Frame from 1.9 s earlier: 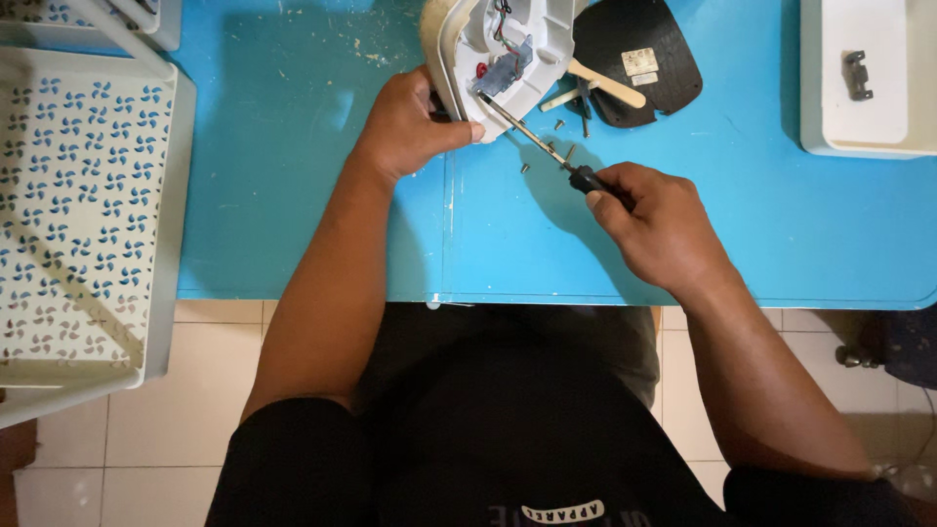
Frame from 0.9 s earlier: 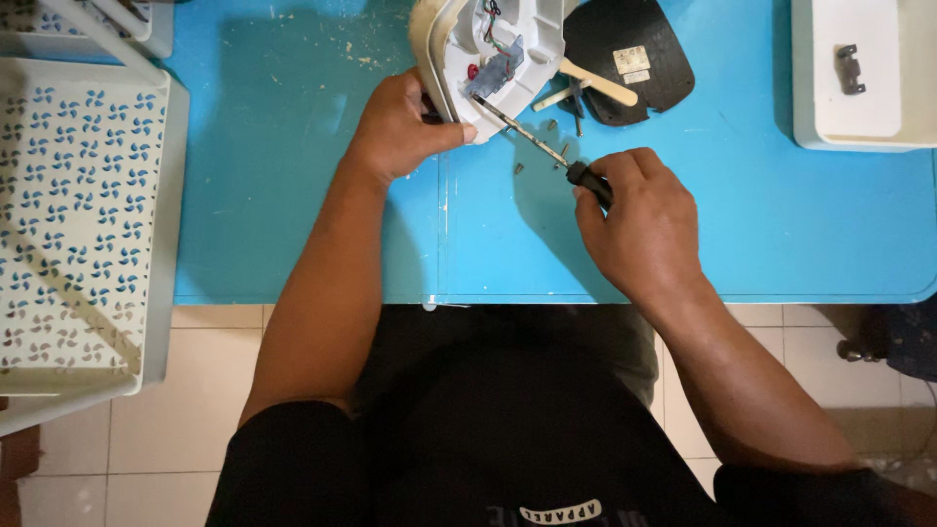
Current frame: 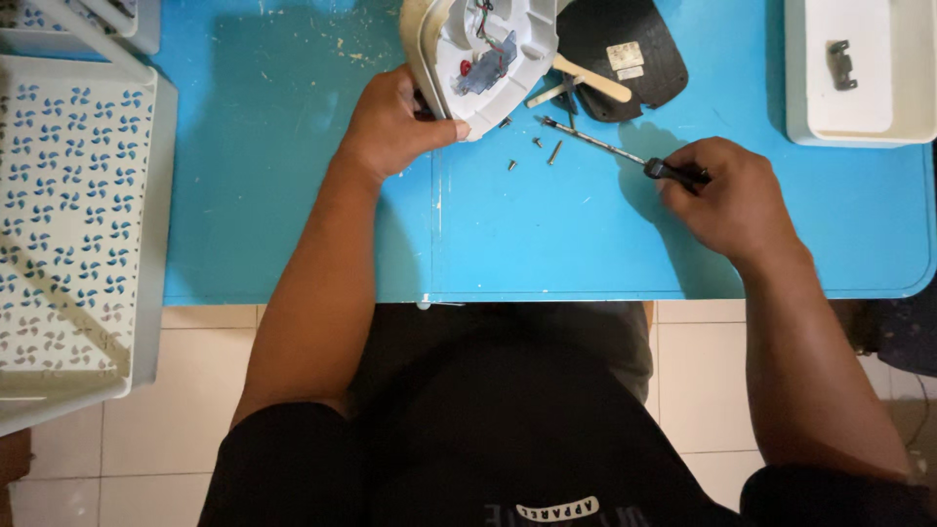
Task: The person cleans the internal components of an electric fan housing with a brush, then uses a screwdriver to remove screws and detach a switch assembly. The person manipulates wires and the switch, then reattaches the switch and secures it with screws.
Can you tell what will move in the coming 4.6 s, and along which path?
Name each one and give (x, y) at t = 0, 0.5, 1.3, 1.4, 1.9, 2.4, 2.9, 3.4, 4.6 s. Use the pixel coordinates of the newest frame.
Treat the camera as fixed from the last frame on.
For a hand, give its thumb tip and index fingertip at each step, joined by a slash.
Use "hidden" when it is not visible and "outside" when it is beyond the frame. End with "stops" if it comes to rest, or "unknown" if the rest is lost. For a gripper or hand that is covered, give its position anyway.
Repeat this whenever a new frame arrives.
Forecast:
black and red screwdriver: (644, 164) (642, 153) (638, 145) (652, 160) stops
right hand: (662, 185)/(675, 165) (661, 174)/(665, 153) (638, 146)/(652, 125) (580, 141)/(587, 133) (473, 92)/(479, 124) (461, 91)/(463, 109) (467, 88)/(471, 115) (474, 103)/(480, 125) (571, 164)/(585, 161)

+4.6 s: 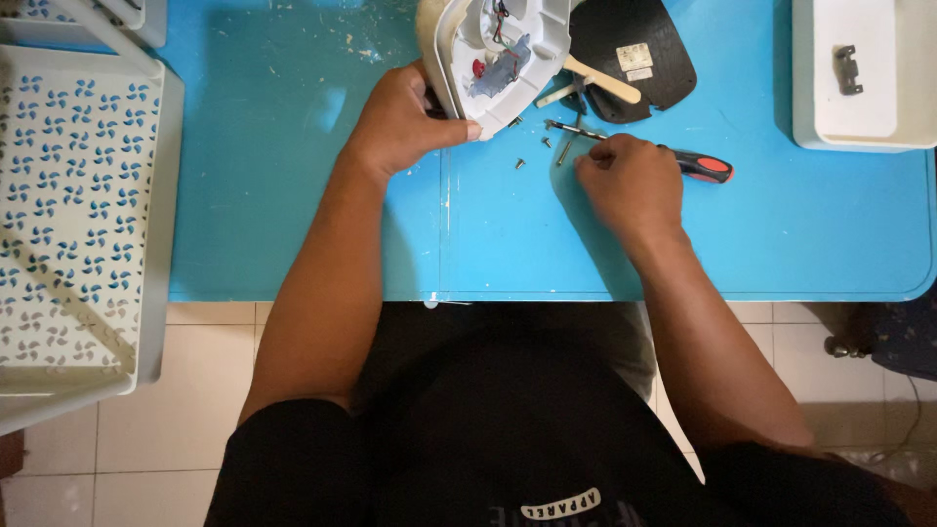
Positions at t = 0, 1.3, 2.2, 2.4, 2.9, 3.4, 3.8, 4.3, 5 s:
cream electric fan body with open base: (490, 50) (493, 21) (491, 18) (489, 16) (487, 18) (487, 18) (487, 16) (488, 13) (483, 19)
left hand: (499, 125)/(483, 70) (480, 131)/(472, 77) (476, 132)/(470, 72) (476, 136)/(470, 76) (475, 137)/(467, 73) (475, 132)/(467, 70) (475, 130)/(467, 67) (483, 124)/(472, 52) (473, 136)/(462, 76)
right hand: (582, 160)/(596, 156) (524, 47)/(545, 47) (525, 51)/(534, 57) (525, 54)/(535, 58) (534, 57)/(544, 56) (537, 62)/(546, 57) (535, 63)/(541, 59) (535, 66)/(543, 62) (538, 64)/(555, 62)

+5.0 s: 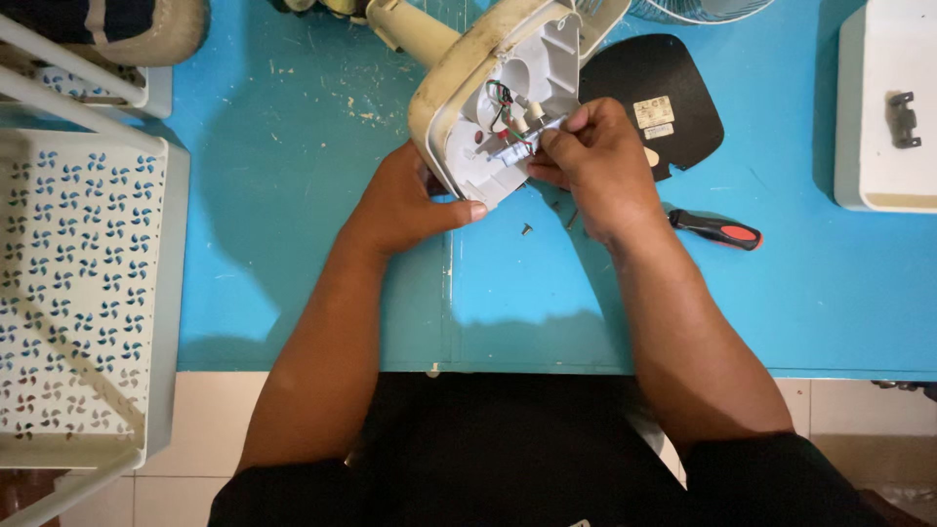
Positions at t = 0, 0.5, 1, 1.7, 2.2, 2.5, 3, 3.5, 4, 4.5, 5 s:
right hand: (550, 130)/(569, 126) (547, 131)/(563, 125) (548, 127)/(557, 122) (540, 129)/(546, 123) (538, 128)/(547, 121) (539, 130)/(546, 122) (532, 126)/(540, 120) (541, 128)/(553, 121) (545, 137)/(567, 118) stops

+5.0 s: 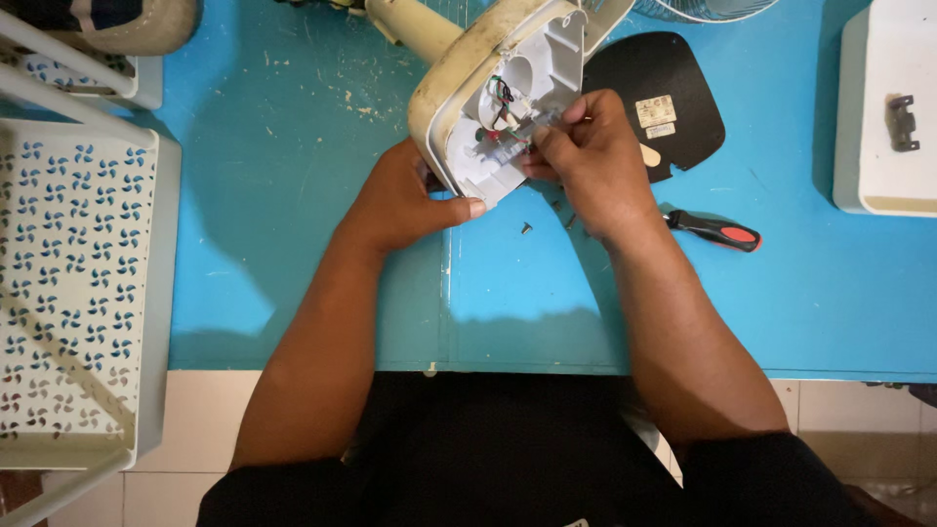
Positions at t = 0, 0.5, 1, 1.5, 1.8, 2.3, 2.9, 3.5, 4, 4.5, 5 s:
left hand: (477, 209)/(469, 145) (476, 207)/(466, 143) (475, 208)/(468, 142) (477, 207)/(469, 139) (482, 204)/(478, 132) (477, 206)/(469, 136) (473, 212)/(482, 146) (477, 210)/(490, 146) (478, 214)/(496, 154) (484, 212)/(490, 149) (479, 210)/(484, 156)
right hand: (545, 127)/(566, 117) (532, 124)/(558, 116) (531, 120)/(557, 113) (528, 115)/(553, 112) (528, 119)/(552, 112) (522, 117)/(545, 113) (523, 129)/(544, 114) (524, 129)/(543, 118) (526, 126)/(544, 118) (518, 156)/(540, 118) (507, 155)/(540, 118)

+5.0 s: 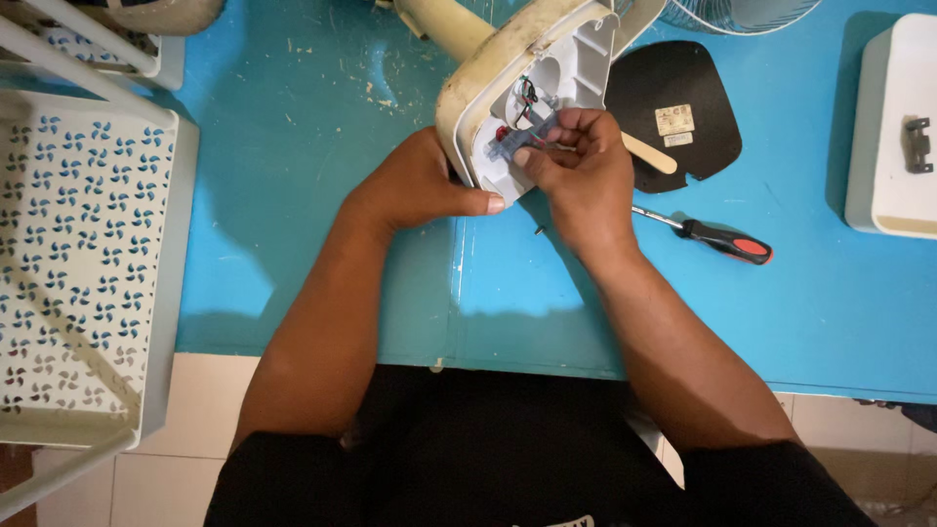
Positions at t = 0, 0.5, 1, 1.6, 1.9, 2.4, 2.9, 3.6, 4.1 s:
cream electric fan body with open base: (518, 86) (519, 88) (514, 88) (512, 88) (515, 89) (514, 86) (506, 71) (518, 71) (535, 63)
blue-grey switch assembly with red button: (524, 138) (525, 137) (521, 136) (518, 137) (519, 136) (518, 133) (515, 123) (523, 126) (534, 119)
left hand: (495, 211)/(501, 157) (500, 207)/(508, 137) (498, 205)/(504, 145) (495, 209)/(501, 138) (493, 209)/(501, 141) (490, 202)/(493, 144) (480, 187)/(488, 115) (492, 184)/(490, 116) (480, 185)/(497, 104)
right hand: (523, 157)/(558, 122) (521, 156)/(556, 119) (520, 158)/(553, 121) (519, 157)/(551, 121) (518, 156)/(548, 122) (516, 152)/(544, 116) (511, 151)/(553, 96) (530, 147)/(562, 103) (533, 143)/(549, 109)

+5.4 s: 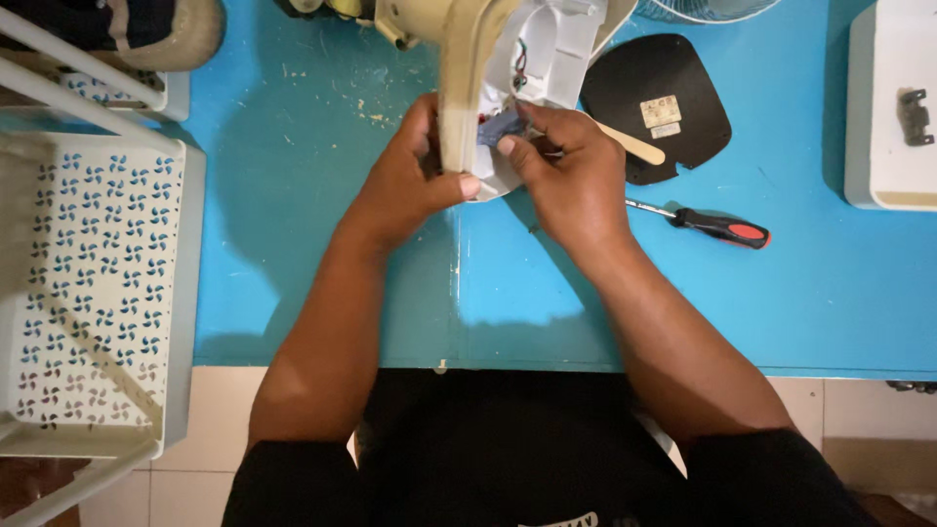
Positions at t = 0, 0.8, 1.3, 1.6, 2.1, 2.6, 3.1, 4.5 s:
cream electric fan body with open base: (505, 70) (480, 87) (476, 88) (473, 84) (473, 84) (480, 84) (479, 86) (484, 92)
blue-grey switch assembly with red button: (502, 124) (487, 141) (486, 137) (487, 134) (485, 136) (488, 135) (484, 141) (523, 148)
left hand: (473, 185)/(466, 99) (460, 192)/(452, 124) (469, 179)/(462, 98) (475, 179)/(465, 96) (459, 187)/(457, 116) (467, 172)/(451, 113) (462, 173)/(443, 113) (469, 178)/(432, 95)
right hand: (507, 146)/(521, 108) (491, 161)/(523, 117) (488, 158)/(525, 110) (489, 158)/(522, 112) (491, 160)/(523, 112) (493, 157)/(523, 110) (492, 162)/(511, 124) (524, 157)/(534, 137)

